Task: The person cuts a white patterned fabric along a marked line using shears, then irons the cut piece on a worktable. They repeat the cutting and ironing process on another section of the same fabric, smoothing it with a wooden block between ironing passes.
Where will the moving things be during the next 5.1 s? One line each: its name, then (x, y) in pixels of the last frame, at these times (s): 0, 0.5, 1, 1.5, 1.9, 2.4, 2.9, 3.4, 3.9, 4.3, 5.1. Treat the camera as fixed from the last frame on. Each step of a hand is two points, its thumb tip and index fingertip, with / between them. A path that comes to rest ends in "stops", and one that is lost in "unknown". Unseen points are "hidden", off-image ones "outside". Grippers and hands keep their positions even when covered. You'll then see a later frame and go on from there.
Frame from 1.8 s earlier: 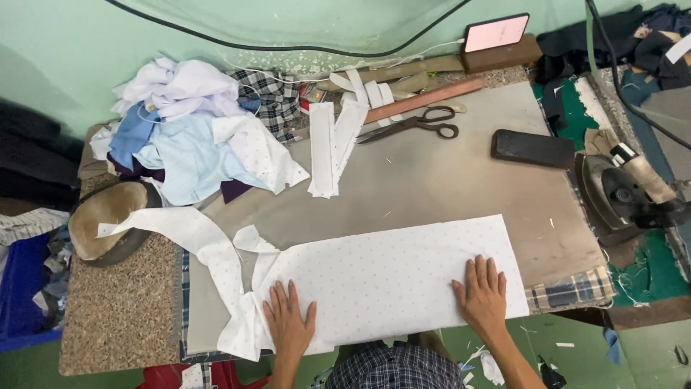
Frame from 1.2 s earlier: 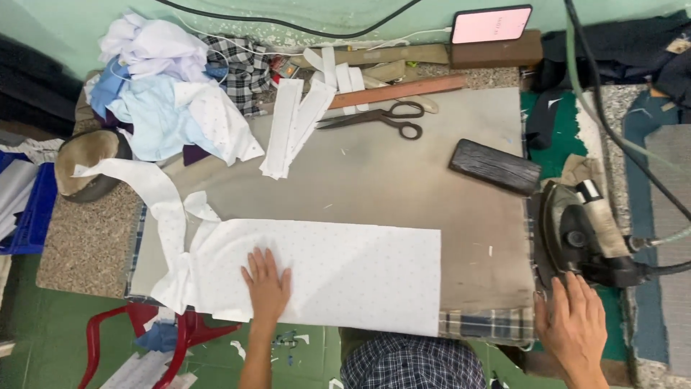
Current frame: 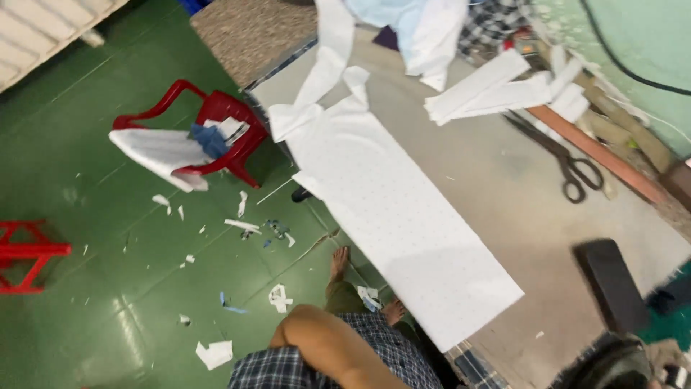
steam iron: (514, 283) (419, 189) (337, 108) (338, 103) (398, 188) (478, 286) (483, 285) (491, 283) (501, 279) (430, 239) (324, 107)
dark wooden block: (612, 283) (612, 283) (612, 283) (612, 283) (612, 283) (612, 283) (612, 283) (591, 286) (505, 180) (303, 177) (253, 168)

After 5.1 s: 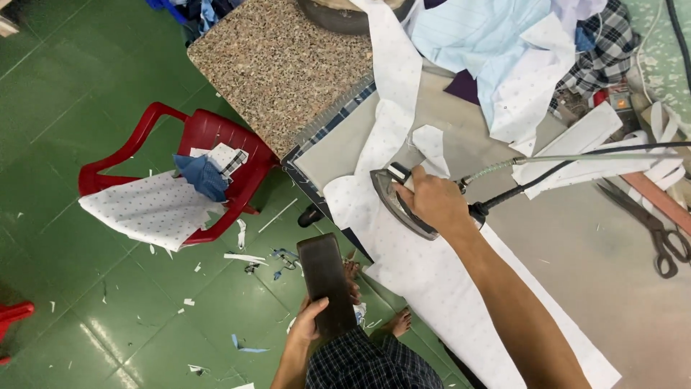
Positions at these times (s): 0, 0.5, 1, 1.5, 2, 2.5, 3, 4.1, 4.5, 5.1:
steam iron: (410, 201) (486, 260) outside outside (470, 261) (420, 192) (455, 219) outside (527, 322) (555, 341)
dark wooden block: (327, 283) (409, 213) (520, 326) (448, 219) (381, 213) (339, 260) (383, 240) (437, 208) (407, 188) (409, 185)
left hand: (331, 299)/(347, 279) (420, 241)/(431, 216) (530, 357)/(559, 353) (470, 248)/(475, 226) (400, 236)/(388, 214) (351, 281)/(333, 256) (397, 266)/(393, 238) (459, 237)/(468, 214) (431, 206)/(427, 190) (431, 214)/(429, 187)
right hand: (397, 188)/(421, 184) (485, 234)/(495, 249) (642, 385)/outside (618, 379)/(627, 384) (459, 256)/(474, 244) (436, 185)/(425, 177) (444, 199)/(462, 198) (630, 384)/(637, 387) (513, 307)/(524, 298) (545, 308)/(547, 317)

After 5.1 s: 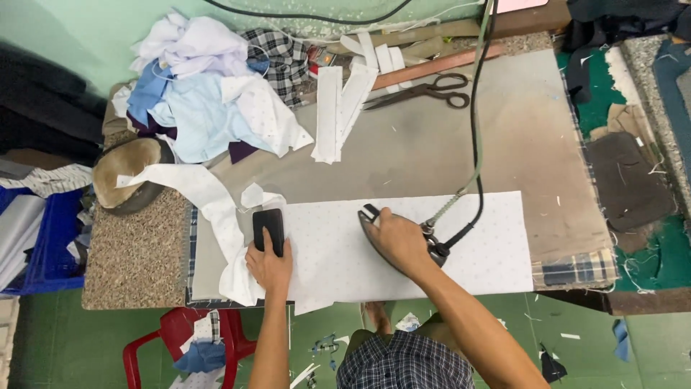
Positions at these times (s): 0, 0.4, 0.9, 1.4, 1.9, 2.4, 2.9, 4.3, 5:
steam iron: (394, 238) (492, 223) (596, 201) (616, 188) (615, 158) stops
dark wooden block: (268, 234) (342, 220) (513, 209) (514, 201) (526, 150) stops
large white patterned fabric panel: (389, 251) (389, 251) (389, 251) (389, 251) (389, 251) (389, 251) (388, 245) (373, 231) (373, 231)
narrow white strip: (364, 48) (364, 48) (364, 48) (364, 48) (364, 48) (364, 48) (364, 48) (364, 48) (347, 41)
left hand: (286, 239)/(265, 228) (364, 229)/(350, 208) (532, 226)/(529, 199) (540, 215)/(526, 185) (516, 202)/(497, 173) (366, 235)/(351, 218) (257, 198)/(266, 191) (326, 173)/(305, 159) (326, 175)/(308, 164)
right hand: (367, 227)/(385, 226) (508, 198)/(524, 206) (639, 172)/(654, 180) (663, 205)/(686, 175) (558, 206)/(569, 175) (474, 177)/(489, 156) (439, 229)/(451, 212) (364, 86)/(357, 79) (348, 32)/(342, 31)

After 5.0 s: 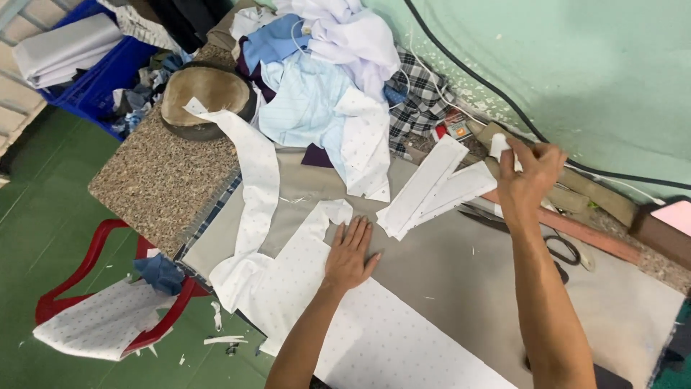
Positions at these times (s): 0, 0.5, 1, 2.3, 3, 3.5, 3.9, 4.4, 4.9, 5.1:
narrow white strip: (502, 149) (489, 258) (468, 241) stops
narrow white strip: (519, 182) (519, 182) (516, 172) (428, 299) (428, 299) (428, 299) (428, 299) (428, 299) (453, 267) (465, 256)
wide white interfacing strip: hidden hidden hidden hidden (488, 184) (508, 177) (502, 273) outside outside outside
white folded fabric band: (422, 184) (422, 184) (422, 184) (407, 171) (389, 166) (382, 171) stops
white folded fabric band: (455, 192) (455, 192) (455, 192) (446, 198) (422, 179) (411, 185) stops
wooden ruler: (561, 224) (561, 224) (561, 224) (549, 235) (546, 229) stops
left hand: (382, 255)/(371, 227) (382, 255)/(372, 227) (382, 253)/(372, 225) (386, 209)/(381, 191) (390, 221)/(385, 197) (390, 222)/(384, 197) (383, 232)/(379, 210) outside (435, 271)/(430, 270) (468, 244)/(465, 220)
right hand: (514, 150)/(510, 147) (517, 259)/(529, 244) (486, 180)/(515, 171) (503, 194)/(509, 192) (477, 190)/(500, 192) (498, 191)/(507, 191) (525, 297)/(531, 298) outside outside outside

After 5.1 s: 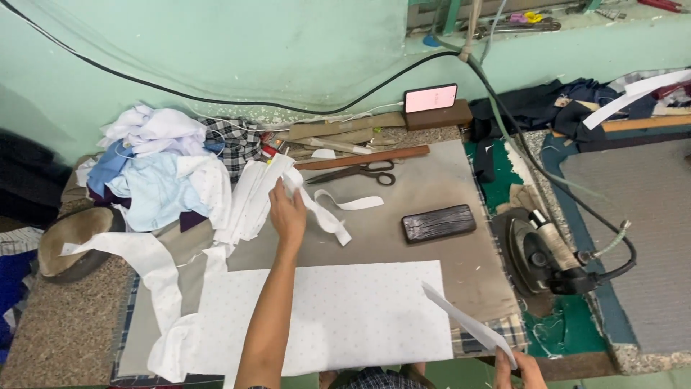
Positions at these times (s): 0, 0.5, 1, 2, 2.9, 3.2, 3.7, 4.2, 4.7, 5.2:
wide white interfacing strip: (468, 322) (505, 312) (394, 345) (401, 270) (373, 279) (351, 333) (343, 321) (340, 325) (342, 337) (349, 329)
left hand: (300, 195)/(288, 183) (311, 192)/(289, 177) (395, 378)/(391, 344) (349, 333)/(339, 299) (306, 343)/(310, 326) (315, 314)/(332, 297) (261, 308)/(272, 300) (310, 325)/(314, 338) (314, 337)/(324, 338) (346, 333)/(356, 330)
right hand: (499, 348)/(504, 350) (539, 345)/(542, 345) (399, 366)/(407, 337) (429, 290)/(431, 298) (399, 298)/(407, 312) (377, 345)/(376, 344) (435, 328)/(447, 343) (415, 323)/(427, 305) (437, 309)/(433, 311) (468, 345)/(463, 325)

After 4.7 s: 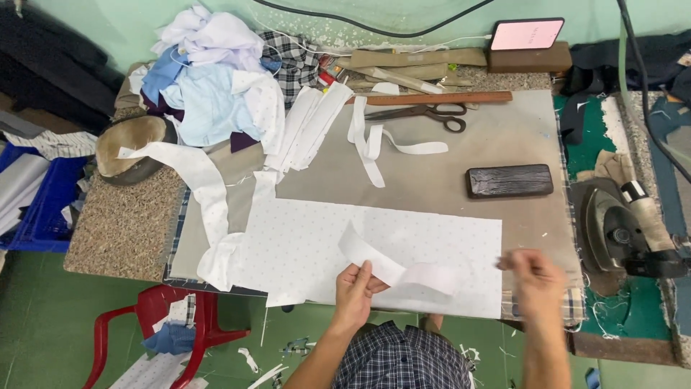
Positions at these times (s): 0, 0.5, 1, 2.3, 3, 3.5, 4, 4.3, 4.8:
wide white interfacing strip: (397, 270) (408, 263) (421, 266) (376, 266) (381, 224) (379, 219) (377, 223) (377, 224) (381, 229)
left hand: (369, 265)/(378, 269) (405, 266)/(415, 265) (427, 288)/(429, 287) (302, 244)/(307, 244) (312, 218)/(307, 226) (356, 233)/(346, 213) (369, 245)/(362, 220) (369, 245)/(361, 221) (374, 250)/(366, 225)
right hand: (507, 259)/(501, 260) (538, 299)/(534, 279) (433, 287)/(428, 285) (455, 290)/(451, 277) (441, 226)/(454, 211) (442, 238)/(446, 223) (432, 256)/(436, 232) (432, 256)/(435, 233) (440, 260)/(442, 237)

